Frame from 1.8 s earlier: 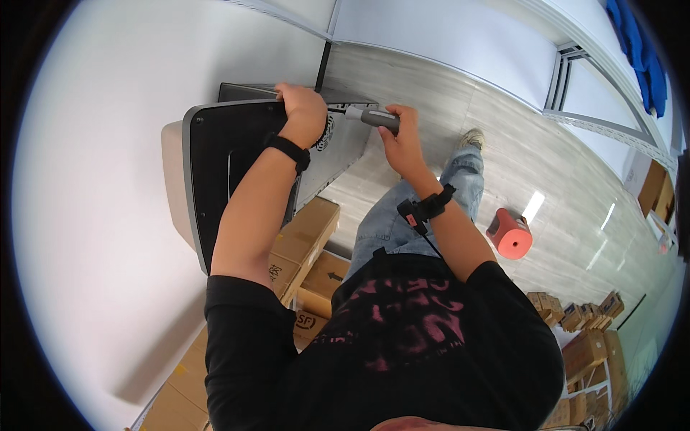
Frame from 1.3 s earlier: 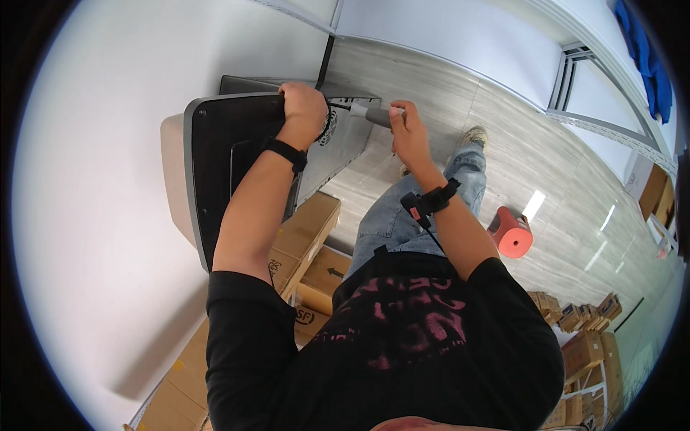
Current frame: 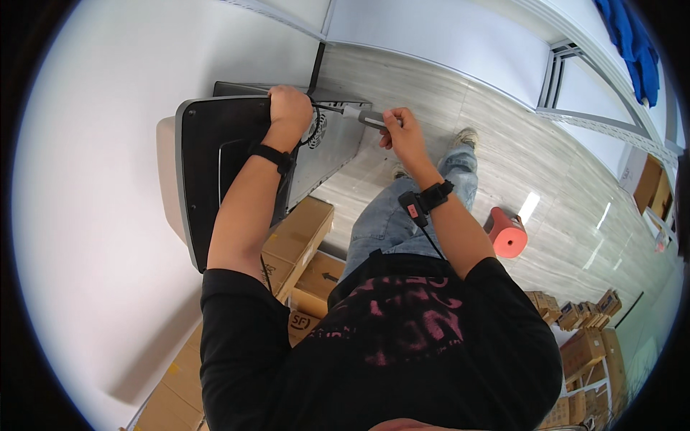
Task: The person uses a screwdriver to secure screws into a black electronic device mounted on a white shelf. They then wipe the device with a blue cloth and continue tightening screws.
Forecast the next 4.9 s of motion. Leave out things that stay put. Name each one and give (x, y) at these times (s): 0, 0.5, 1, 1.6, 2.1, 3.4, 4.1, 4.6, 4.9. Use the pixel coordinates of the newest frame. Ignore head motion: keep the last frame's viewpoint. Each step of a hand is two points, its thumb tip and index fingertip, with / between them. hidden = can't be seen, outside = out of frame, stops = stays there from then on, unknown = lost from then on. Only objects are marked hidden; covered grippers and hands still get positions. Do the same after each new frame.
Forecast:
gray electric screwdriver: (364, 116) (362, 119) (362, 116) (355, 120) (416, 132) outside outside outside outside
bright blue cloth: (636, 59) (636, 59) (636, 59) (636, 59) (636, 59) (619, 23) hidden outside (272, 180)
left hand: (298, 104)/(292, 103) (337, 153)/(335, 147) (307, 106)/(318, 102) (304, 103)/(309, 96) (304, 100)/(310, 94) outside outside (550, 19)/outside (289, 252)/(283, 171)
right hand: (386, 111)/(386, 116) (384, 115)/(383, 120) (375, 121)/(380, 113) (367, 129)/(376, 120) (437, 137)/(436, 139) unknown

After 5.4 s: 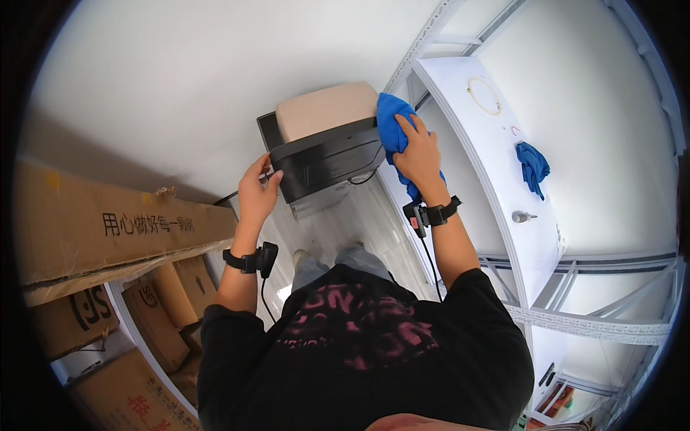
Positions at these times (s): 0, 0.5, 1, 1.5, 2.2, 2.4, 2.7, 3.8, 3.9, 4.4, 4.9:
bright blue cloth: (397, 131) (299, 160) (387, 127) (314, 147) (388, 122) (321, 142) (343, 122) (391, 113) (401, 116) (394, 140) (371, 130)
left hand: (279, 172)/(269, 156) (276, 172)/(273, 156) (279, 172)/(272, 155) (278, 173)/(273, 159) (283, 173)/(276, 156) (281, 173)/(274, 157) (281, 173)/(273, 157) (270, 173)/(261, 159) (271, 168)/(262, 149) (352, 149)/(352, 131) (351, 155)/(354, 135)
right hand: (404, 153)/(399, 118) (306, 188)/(281, 162) (400, 147)/(387, 120) (325, 173)/(303, 150) (400, 142)/(389, 115) (336, 165)/(316, 141) (358, 134)/(343, 119) (401, 131)/(395, 106) (410, 129)/(407, 104) (399, 151)/(400, 123) (389, 143)/(378, 118)

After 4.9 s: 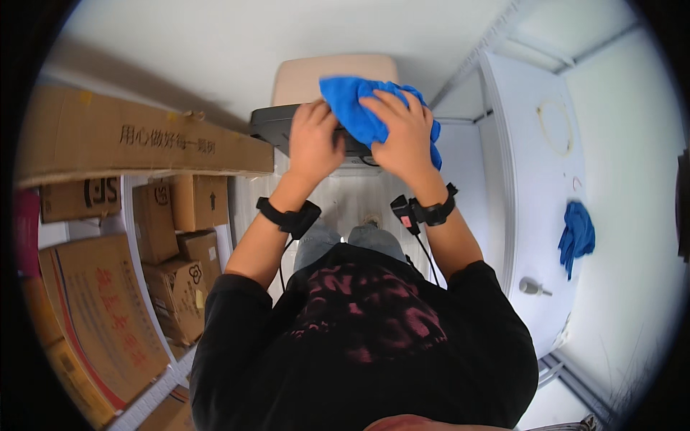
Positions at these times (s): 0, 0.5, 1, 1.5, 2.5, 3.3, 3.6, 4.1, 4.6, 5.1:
bright blue cloth: (369, 110) (289, 111) (263, 129) (302, 165) (331, 155) (361, 154) (380, 155) (342, 129) (354, 124) (309, 145)
left hand: (337, 131)/(344, 110) (244, 131)/(254, 117) (245, 143)/(245, 131) (267, 153)/(269, 139) (299, 146)/(286, 124) (298, 148)/(284, 123) (299, 150)/(283, 124) (303, 148)/(289, 124) stops
right hand: (388, 131)/(374, 98) (304, 134)/(281, 107) (262, 148)/(243, 134) (285, 183)/(279, 172) (334, 165)/(325, 156) (363, 162)/(358, 155) (383, 160)/(381, 154) (344, 131)/(339, 124) (361, 125)/(355, 118) (310, 148)/(306, 147)

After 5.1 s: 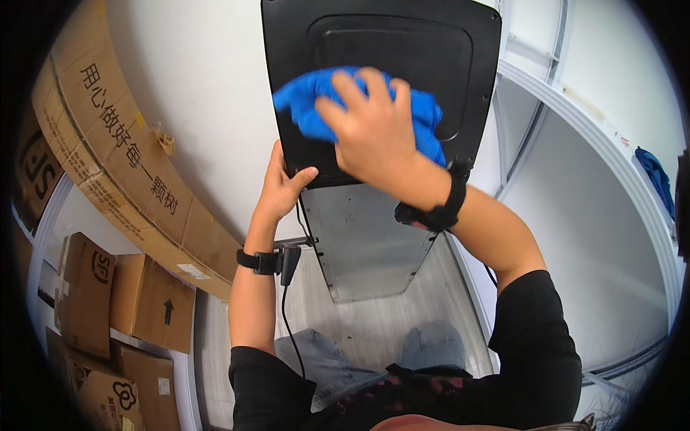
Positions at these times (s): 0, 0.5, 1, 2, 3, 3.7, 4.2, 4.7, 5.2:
bright blue cloth: (345, 108) (404, 43) (449, 139) (429, 56) (336, 178) (432, 213) (408, 213) (447, 214) (439, 228)
left hand: (318, 167)/(303, 135) (318, 167)/(301, 133) (321, 166)/(302, 132) (317, 167)/(302, 133) (313, 170)/(307, 140) (298, 172)/(285, 142) (313, 222)/(296, 198) (306, 219)/(295, 205) (309, 218)/(296, 203)
right hand: (345, 122)/(339, 112) (419, 55)/(402, 31) (453, 160)/(442, 143) (433, 60)/(429, 32) (335, 204)/(329, 175) (430, 223)/(440, 204) (401, 230)/(416, 206) (442, 226)/(459, 201) (435, 237)/(449, 212)

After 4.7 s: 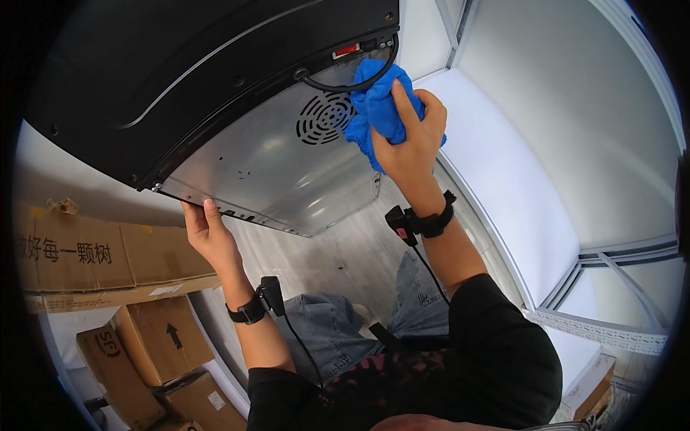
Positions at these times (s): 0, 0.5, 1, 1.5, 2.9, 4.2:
bright blue cloth: (383, 110) (379, 132) (334, 149) (245, 211) (260, 205) (334, 176)
left hand: (206, 199)/(190, 186) (207, 196)/(190, 183) (211, 198)/(193, 184) (218, 203)/(205, 183) (227, 203)/(219, 197) (214, 209)/(213, 205)
right hand: (381, 128)/(394, 86) (378, 145)/(385, 105) (337, 168)/(344, 126) (257, 227)/(225, 208) (274, 223)/(252, 200) (339, 194)/(330, 172)

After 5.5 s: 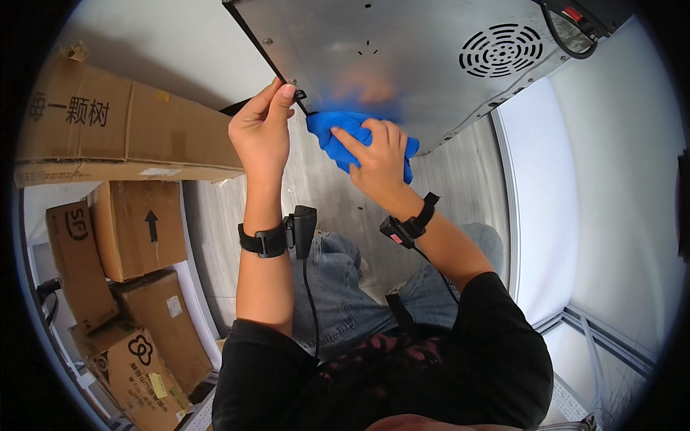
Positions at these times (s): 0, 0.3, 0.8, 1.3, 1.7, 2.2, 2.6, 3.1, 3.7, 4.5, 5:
bright blue cloth: (356, 138) (354, 139) (447, 129) (447, 132) (368, 138) (428, 133) (393, 144) (365, 159) (354, 162) (395, 142) (380, 144)
left hand: (288, 84)/(281, 80) (285, 86)/(276, 78) (307, 118)/(288, 96) (300, 122)/(287, 109) (305, 127)/(291, 120) (309, 124)/(292, 114) (313, 125)/(296, 109) (316, 126)/(304, 110) (315, 127)/(301, 121) (309, 125)/(298, 118) (306, 126)/(295, 115)
right hand: (355, 153)/(335, 130) (354, 150)/(336, 130) (438, 137)/(461, 121) (438, 136)/(464, 123) (361, 157)/(365, 133) (421, 146)/(442, 127) (389, 158)/(390, 139) (367, 168)/(349, 158) (354, 169)/(337, 159) (388, 153)/(414, 140) (371, 159)/(401, 142)

